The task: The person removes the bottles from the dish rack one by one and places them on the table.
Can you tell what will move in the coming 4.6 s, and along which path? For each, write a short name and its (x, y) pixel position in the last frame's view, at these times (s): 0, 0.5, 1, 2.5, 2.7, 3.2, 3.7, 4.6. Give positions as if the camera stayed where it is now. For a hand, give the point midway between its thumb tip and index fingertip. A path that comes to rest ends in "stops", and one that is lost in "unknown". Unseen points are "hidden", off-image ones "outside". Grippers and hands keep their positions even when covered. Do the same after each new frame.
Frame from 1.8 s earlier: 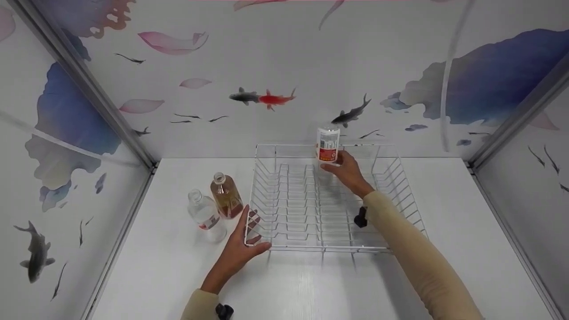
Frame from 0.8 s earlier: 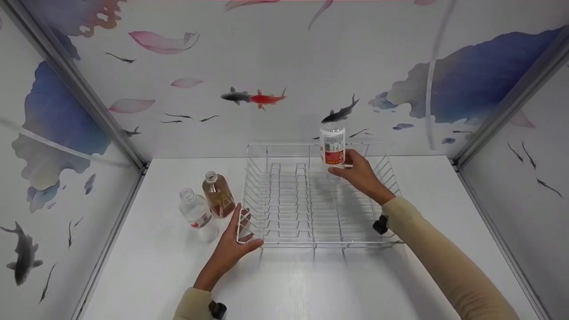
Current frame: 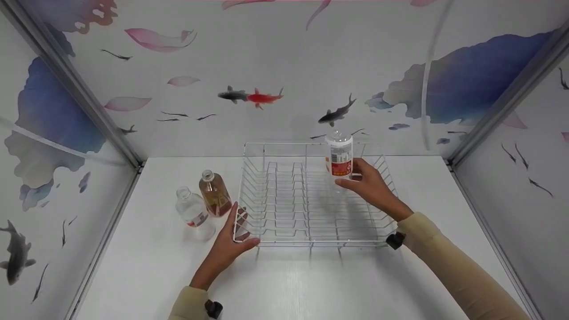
clear plastic bottle with red and white label: (340, 159) (345, 163) (354, 165) (357, 175) (357, 176) (352, 181) (344, 190) (341, 202)
right hand: (342, 171) (347, 175) (355, 177) (362, 187) (362, 188) (359, 192) (357, 198) (354, 204)

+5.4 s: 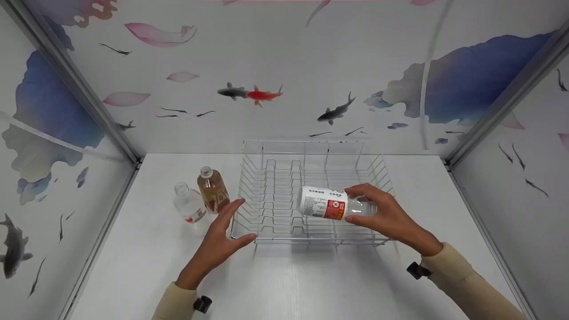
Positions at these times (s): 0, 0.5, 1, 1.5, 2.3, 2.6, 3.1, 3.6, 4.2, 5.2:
clear plastic bottle with red and white label: (333, 205) (333, 208) (331, 210) (329, 214) (328, 216) (329, 217) (327, 219) (326, 222) (323, 226) (320, 231)
left hand: (256, 217) (261, 216) (271, 216) (276, 216) (284, 217) (288, 217) (294, 220) (301, 222) (307, 224) (318, 232)
right hand: (347, 207) (346, 210) (344, 212) (342, 215) (341, 218) (342, 218) (341, 220) (340, 222) (336, 225) (333, 231)

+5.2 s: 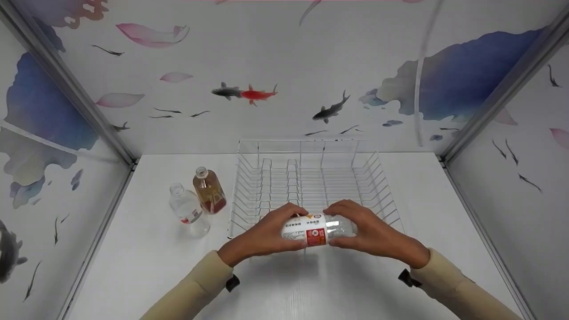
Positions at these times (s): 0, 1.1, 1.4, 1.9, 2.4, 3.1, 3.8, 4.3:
clear plastic bottle with red and white label: (316, 229) (314, 233) (312, 234) (307, 234) (293, 227) (274, 221) (261, 222) (248, 220)
left hand: (314, 230) (319, 236) (319, 236) (310, 238) (297, 230) (278, 224) (267, 225) (255, 223)
right hand: (328, 230) (325, 233) (324, 234) (335, 216) (346, 206) (352, 205) (359, 206) (360, 205)

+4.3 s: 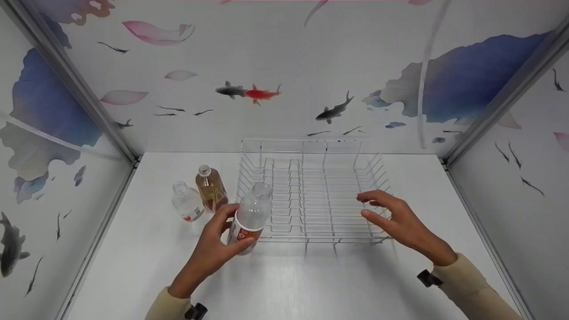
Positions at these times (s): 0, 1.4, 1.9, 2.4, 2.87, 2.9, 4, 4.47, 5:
clear plastic bottle with red and white label: (250, 219) (218, 222) (212, 226) (208, 227) stops
left hand: (257, 222) (226, 224) (221, 226) (215, 227) (214, 227) (214, 227) (214, 230) stops

